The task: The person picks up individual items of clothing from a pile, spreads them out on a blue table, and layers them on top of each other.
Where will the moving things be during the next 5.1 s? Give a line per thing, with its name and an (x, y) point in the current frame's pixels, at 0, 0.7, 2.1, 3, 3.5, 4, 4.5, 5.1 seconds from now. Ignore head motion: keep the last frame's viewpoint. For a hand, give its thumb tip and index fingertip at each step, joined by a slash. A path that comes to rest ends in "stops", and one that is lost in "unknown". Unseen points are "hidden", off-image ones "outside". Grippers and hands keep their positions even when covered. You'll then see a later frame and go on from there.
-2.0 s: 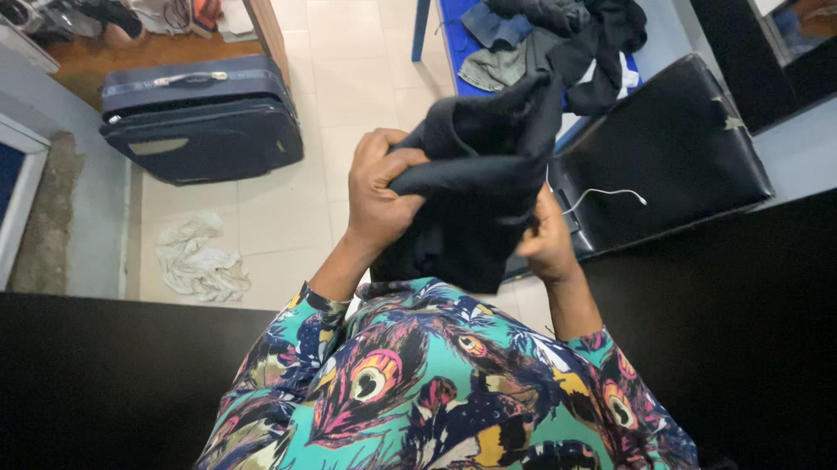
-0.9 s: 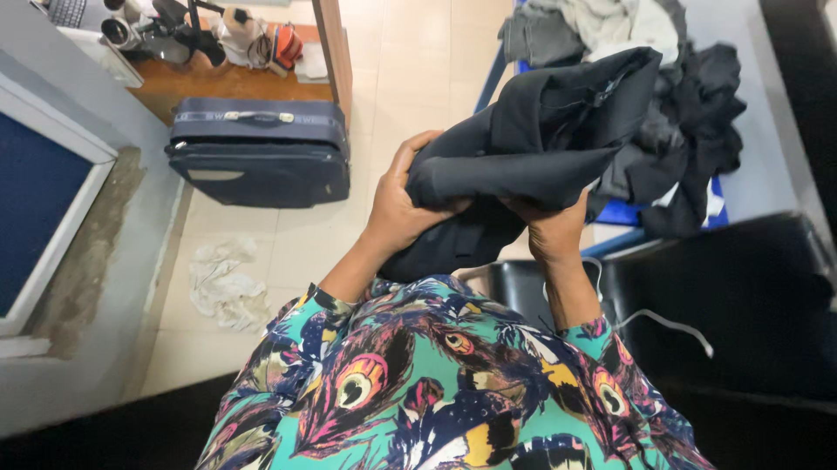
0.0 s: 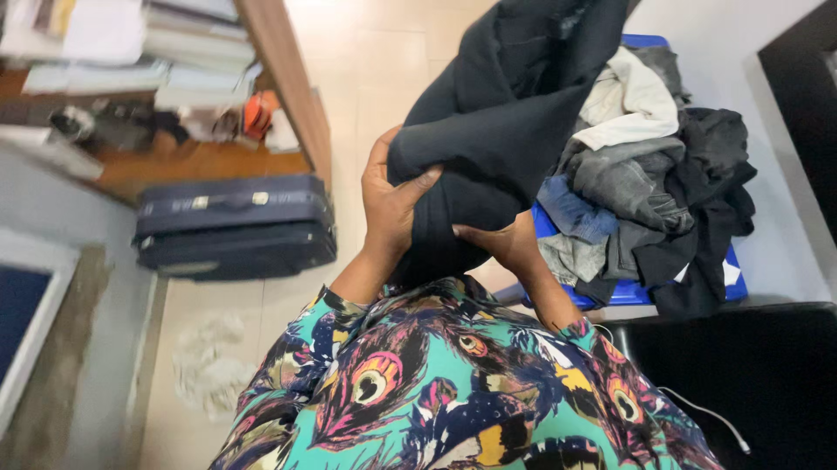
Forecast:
black garment: (504, 124) (536, 48) (621, 119) (604, 139) (608, 126) (625, 133) stops
left hand: (439, 169)/(414, 127) outside (604, 39)/outside (592, 82)/(619, 57) (595, 78)/(619, 50) (628, 54)/(677, 6) (631, 57)/(703, 5) (564, 80)/(628, 51)
right hand: (457, 234)/(485, 182) (531, 64)/(565, 27) (601, 78)/(661, 54) (591, 121)/(639, 95) (589, 104)/(643, 77) (619, 61)/(674, 15) (627, 59)/(699, 18) (572, 70)/(626, 51)

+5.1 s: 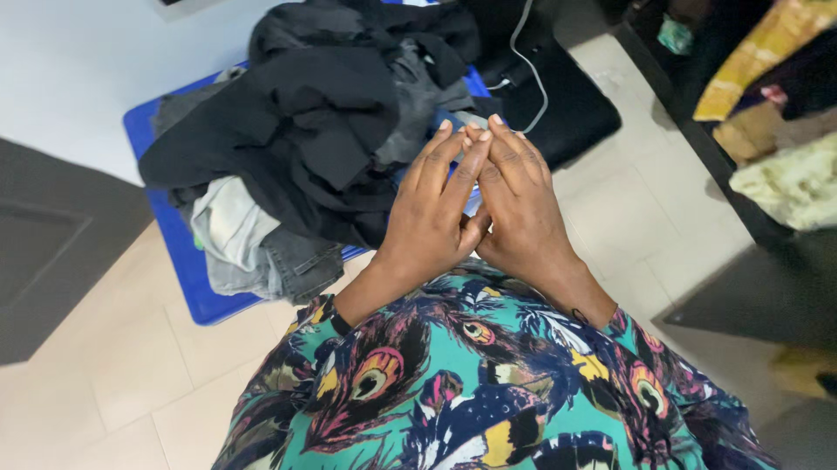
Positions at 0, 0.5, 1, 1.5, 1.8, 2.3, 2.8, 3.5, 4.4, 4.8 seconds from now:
left hand: (484, 204)/(482, 136) (622, 200)/(648, 128) (788, 192)/outside outside outside outside outside outside outside outside
right hand: (470, 199)/(469, 138) (609, 194)/(631, 133) (781, 179)/outside outside outside outside outside outside outside outside

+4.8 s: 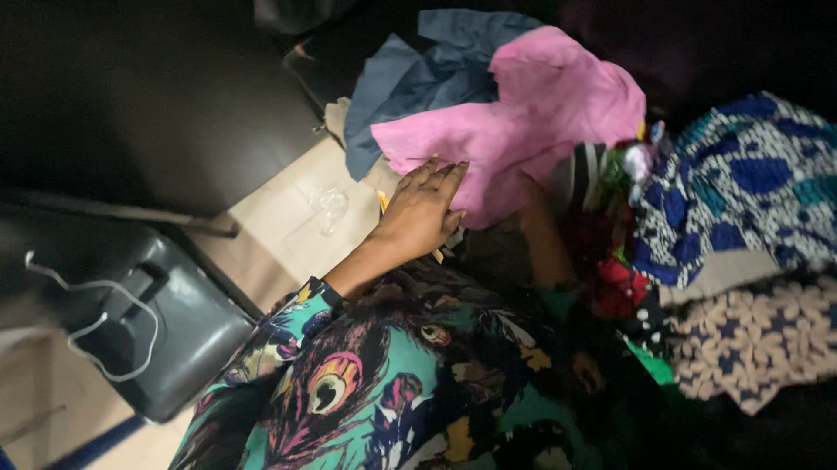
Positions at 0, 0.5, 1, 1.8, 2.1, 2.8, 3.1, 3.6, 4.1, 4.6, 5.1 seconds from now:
pink shirt: (517, 124) (510, 121) (446, 113) (261, 183) (212, 188) (118, 265) (83, 361) (28, 460) outside outside outside
left hand: (460, 216)/(462, 162) (435, 217)/(426, 165) (406, 222)/(341, 134) (75, 312)/(49, 279) (21, 349)/(31, 319) (121, 439)/(67, 453) outside outside outside outside outside
right hand: (500, 177)/(510, 158) (496, 164)/(503, 155) (424, 165)/(421, 128) (181, 352)/(119, 261) (147, 334)/(119, 299) outside/(32, 455) outside outside outside outside outside

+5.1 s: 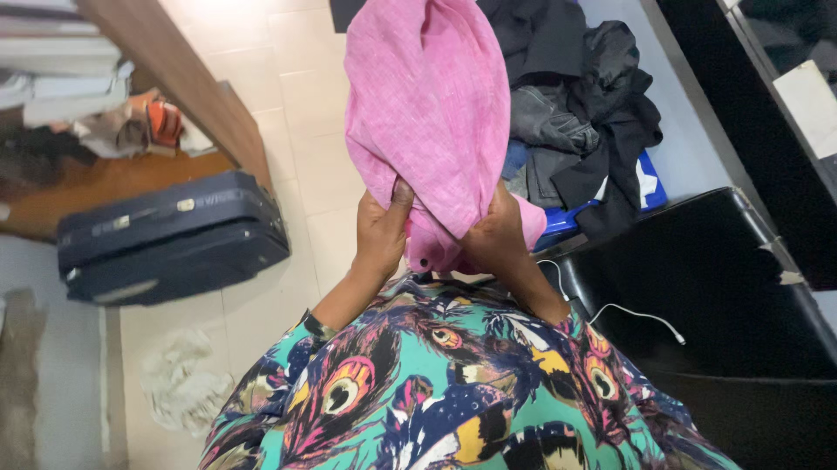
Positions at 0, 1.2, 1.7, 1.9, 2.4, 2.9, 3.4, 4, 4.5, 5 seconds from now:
pink shirt: (432, 124) outside outside outside (521, 60) (512, 76) (516, 70) (522, 60) stops
left hand: (405, 182)/(416, 167) outside outside outside (499, 22)/outside (499, 39)/(522, 4) (502, 37)/outside (493, 47)/(525, 6) (486, 29)/outside (440, 57)/(481, 37)
right hand: (439, 205)/(461, 158) outside outside outside (492, 37)/(541, 7) (488, 50)/(535, 26) (488, 50)/(538, 20) (486, 49)/(525, 12) (465, 42)/outside (422, 59)/(483, 32)

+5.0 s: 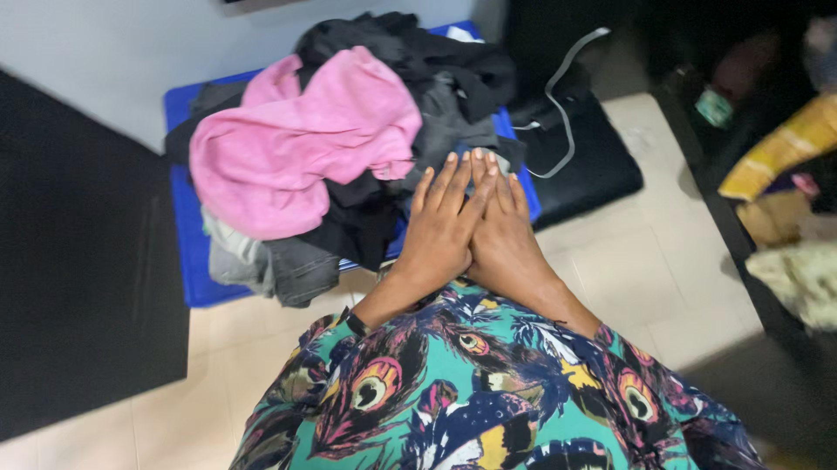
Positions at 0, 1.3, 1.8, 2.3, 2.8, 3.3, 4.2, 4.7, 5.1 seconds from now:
left hand: (469, 222)/(489, 170) (833, 276)/outside outside outside outside outside outside outside outside
right hand: (461, 243)/(467, 168) (806, 273)/outside outside outside outside outside outside outside outside

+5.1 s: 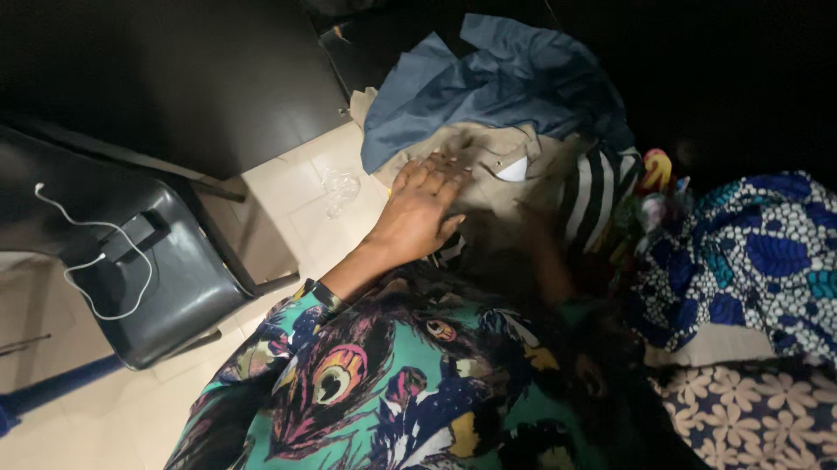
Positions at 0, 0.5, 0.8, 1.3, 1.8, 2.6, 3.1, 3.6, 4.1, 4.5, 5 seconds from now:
beige trousers: (490, 183) (472, 166) (426, 162) (305, 178) (210, 229) (72, 347) outside outside outside outside outside
left hand: (459, 222)/(464, 174) (442, 240)/(421, 166) (421, 269)/(354, 163) (194, 301)/(171, 277) outside (88, 453)/outside outside outside outside outside outside
right hand: (519, 211)/(529, 208) (493, 160)/(497, 155) (411, 183)/(407, 162) (187, 340)/(182, 263) (247, 295)/(239, 281) outside outside outside outside outside outside

